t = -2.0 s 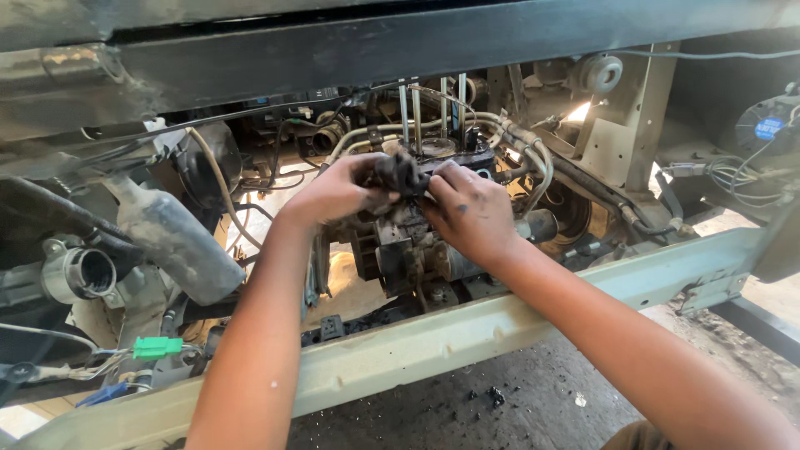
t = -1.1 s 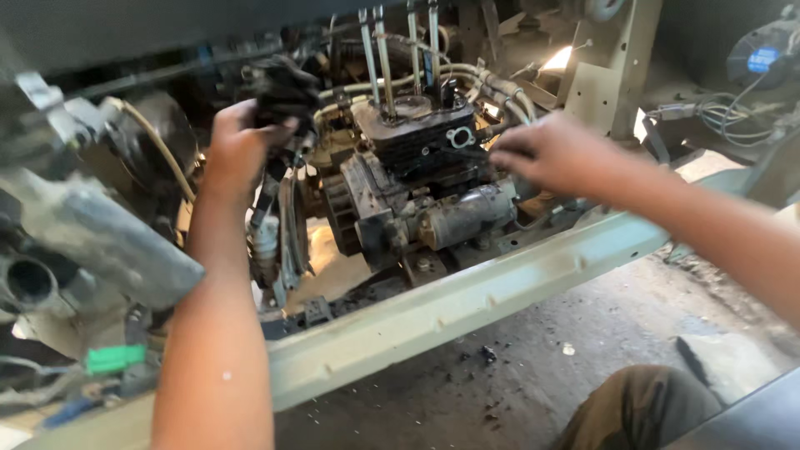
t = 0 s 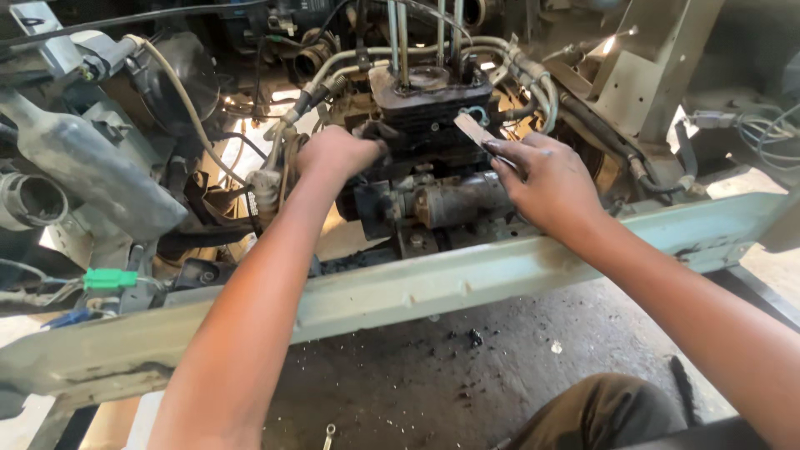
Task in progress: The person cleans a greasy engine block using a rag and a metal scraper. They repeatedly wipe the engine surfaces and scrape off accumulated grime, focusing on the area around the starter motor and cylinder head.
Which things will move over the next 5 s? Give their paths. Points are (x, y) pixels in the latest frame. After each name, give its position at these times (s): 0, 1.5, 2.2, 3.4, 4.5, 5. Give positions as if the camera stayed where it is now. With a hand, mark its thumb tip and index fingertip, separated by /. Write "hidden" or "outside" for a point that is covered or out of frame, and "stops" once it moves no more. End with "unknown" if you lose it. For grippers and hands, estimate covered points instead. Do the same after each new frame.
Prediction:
dark greasy rag: (372, 140) (365, 122) (354, 139) (359, 147) (359, 150) (369, 147)
left hand: (383, 146)/(344, 153) (363, 117)/(347, 123) (358, 118)/(336, 124) (363, 137)/(374, 128) (349, 127)/(365, 117) (359, 153)/(369, 151)

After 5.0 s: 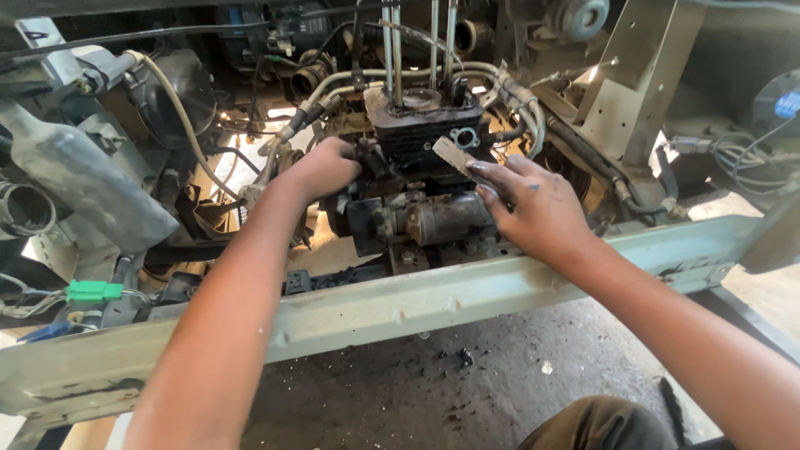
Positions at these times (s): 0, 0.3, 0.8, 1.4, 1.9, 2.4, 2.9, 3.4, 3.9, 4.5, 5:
dark greasy rag: (362, 162) (324, 168) (318, 156) (303, 191) (302, 192) (307, 192) (310, 188) (305, 190) (351, 165) (358, 176) (345, 177)
flat metal scraper blade: (456, 159) (458, 158) (450, 166) (405, 172) (410, 181) (406, 171) (398, 191) (398, 164) (417, 138) (425, 115) (418, 123)
left hand: (352, 168)/(362, 167) (333, 152)/(340, 143) (326, 143)/(334, 140) (318, 162)/(325, 153) (321, 163)/(328, 154) (322, 163)/(328, 153) (323, 163)/(330, 153) (324, 163)/(331, 154) (355, 165)/(363, 153) (360, 162)/(380, 154) (335, 172)/(333, 168)
right hand: (481, 193)/(474, 169) (481, 192)/(474, 167) (474, 197)/(473, 165) (446, 177)/(422, 159) (424, 181)/(453, 177) (410, 172)/(433, 167) (402, 186)/(422, 181) (401, 162)/(433, 162) (424, 146)/(446, 154) (434, 123)/(459, 136) (428, 135)/(450, 141)

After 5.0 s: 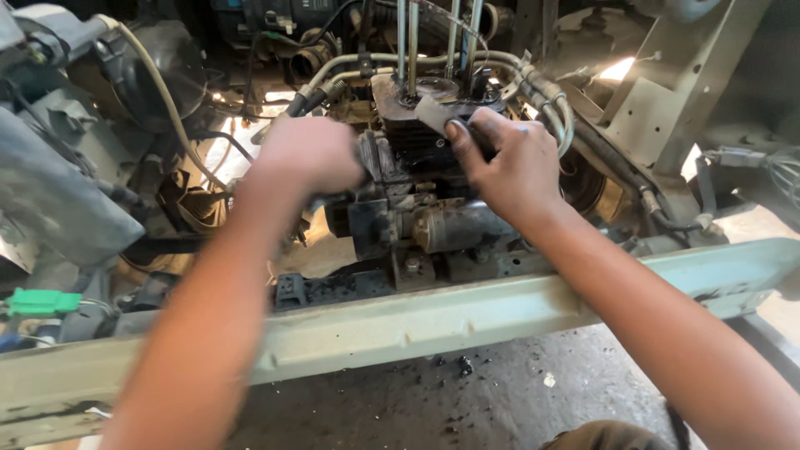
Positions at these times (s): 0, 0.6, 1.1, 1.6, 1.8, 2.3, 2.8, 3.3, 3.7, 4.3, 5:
dark greasy rag: (350, 175) (376, 200) (376, 204) (376, 206) (378, 163) (374, 157) (442, 148) (457, 166) (529, 193) (471, 162) (440, 163)
flat metal scraper blade: (438, 117) (431, 121) (445, 154) (458, 139) (464, 133) (569, 56) (702, 26) (747, 23) (645, 60) (571, 148) outside
left hand: (339, 169)/(337, 163) (370, 176)/(389, 169) (374, 178)/(385, 163) (379, 182)/(394, 166) (374, 153)/(388, 136) (360, 144)/(373, 125) (441, 167)/(438, 129) (449, 179)/(450, 175) (494, 205)/(518, 186) (477, 167)/(465, 146) (459, 180)/(430, 190)
right hand: (449, 132)/(472, 139) (454, 122)/(487, 143) (458, 136)/(466, 129) (453, 145)/(461, 136) (459, 127)/(478, 139) (567, 76)/(563, 117) (640, 41)/(639, 74) (651, 15)/(642, 49) (583, 67)/(595, 89) (528, 146)/(555, 152) (640, 393)/(652, 377)

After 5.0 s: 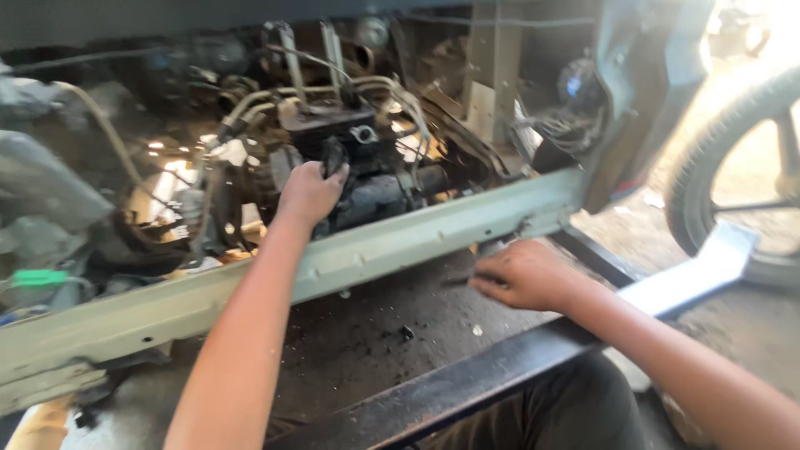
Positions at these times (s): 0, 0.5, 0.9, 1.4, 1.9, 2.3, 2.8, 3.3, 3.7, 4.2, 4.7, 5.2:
dark greasy rag: (334, 160) (382, 211) (371, 220) (380, 189) (364, 141) (363, 147) (362, 173) (366, 157) (406, 133) (419, 196) (415, 191) (420, 196)
flat metal scraper blade: (465, 280) (482, 303) (544, 375) (379, 337) stops
left hand: (347, 169)/(332, 181) (385, 223)/(366, 220) (379, 230)/(359, 233) (391, 204)/(377, 218) (374, 138)/(362, 124) (346, 133)/(343, 123) (348, 119)/(338, 110) (320, 107)/(309, 102) (371, 147)/(372, 127) (310, 157)/(303, 147) (314, 164)/(304, 158) (315, 164)/(308, 160)
right hand: (478, 288)/(488, 278) (487, 305)/(485, 291) (541, 372)/(521, 335) (538, 334)/(507, 297) (375, 154)/(378, 110) (369, 146)/(376, 128) (385, 139)/(373, 132) (401, 117)/(389, 101) (387, 81)/(378, 57) (396, 179)/(373, 163) (389, 176)/(370, 166) (400, 175)/(384, 167)

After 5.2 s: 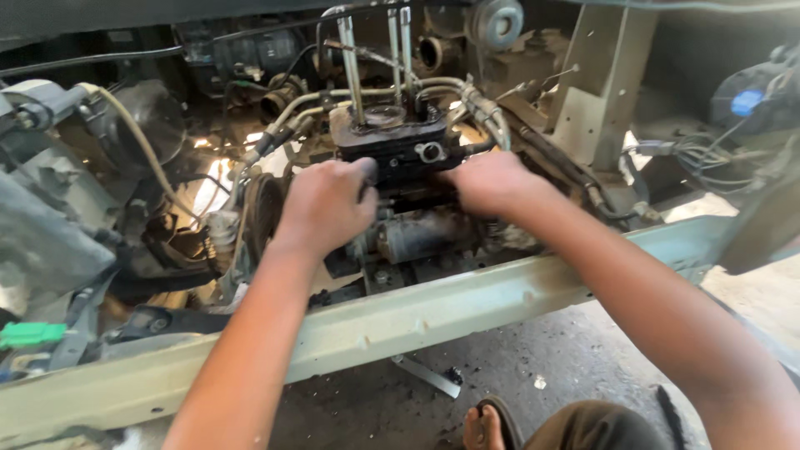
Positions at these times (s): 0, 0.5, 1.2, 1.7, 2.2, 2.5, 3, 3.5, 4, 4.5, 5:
dark greasy rag: (494, 222) (494, 223) (415, 241) (437, 240) (418, 235) (433, 237) (444, 229) (414, 235) (413, 237) (422, 233) (456, 235)
left hand: (370, 186)/(361, 179) (357, 182)/(349, 171) (335, 159)/(330, 145) (330, 159)/(327, 152) (327, 158)/(326, 152) (331, 160)/(327, 153) (330, 163)/(329, 157) (329, 165)/(326, 161) (328, 164)/(324, 162) (331, 167)/(326, 159) (319, 169)/(312, 158)
right hand: (470, 195)/(449, 183) (467, 190)/(450, 181) (388, 206)/(369, 190) (411, 205)/(400, 198) (404, 204)/(387, 201) (410, 202)/(380, 192) (428, 199)/(402, 187) (402, 207)/(380, 197) (396, 203)/(357, 198) (415, 202)/(380, 199) (425, 194)/(412, 191)

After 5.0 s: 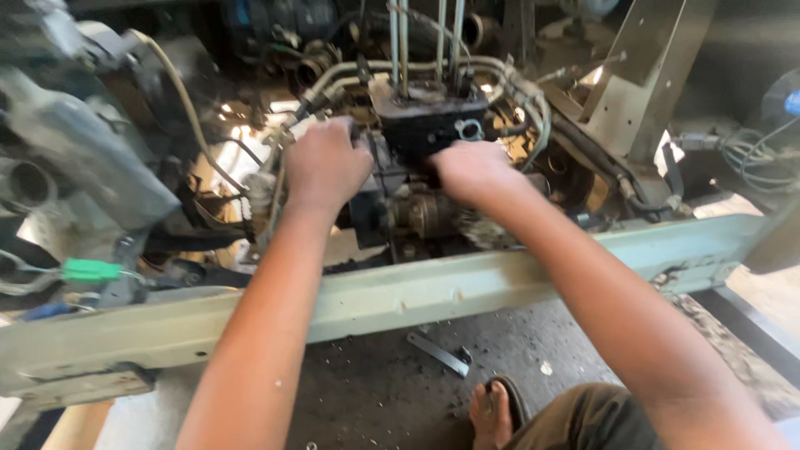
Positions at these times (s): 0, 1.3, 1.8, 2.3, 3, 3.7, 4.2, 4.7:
dark greasy rag: (481, 219) (509, 219) (520, 214) (427, 191) (490, 197) (417, 211) (439, 218) (427, 220)
left hand: (358, 145)/(350, 134) (356, 155)/(350, 147) (358, 154)/(350, 150) (355, 154)/(347, 152) (335, 140)/(330, 139) (324, 136)/(325, 140) stops
right hand: (454, 177)/(440, 174) (470, 178)/(476, 176) (491, 175)/(487, 168) (409, 143)/(400, 128) (455, 135)/(459, 119) (414, 149)/(407, 125) (425, 153)/(418, 125) (412, 162)/(409, 128)

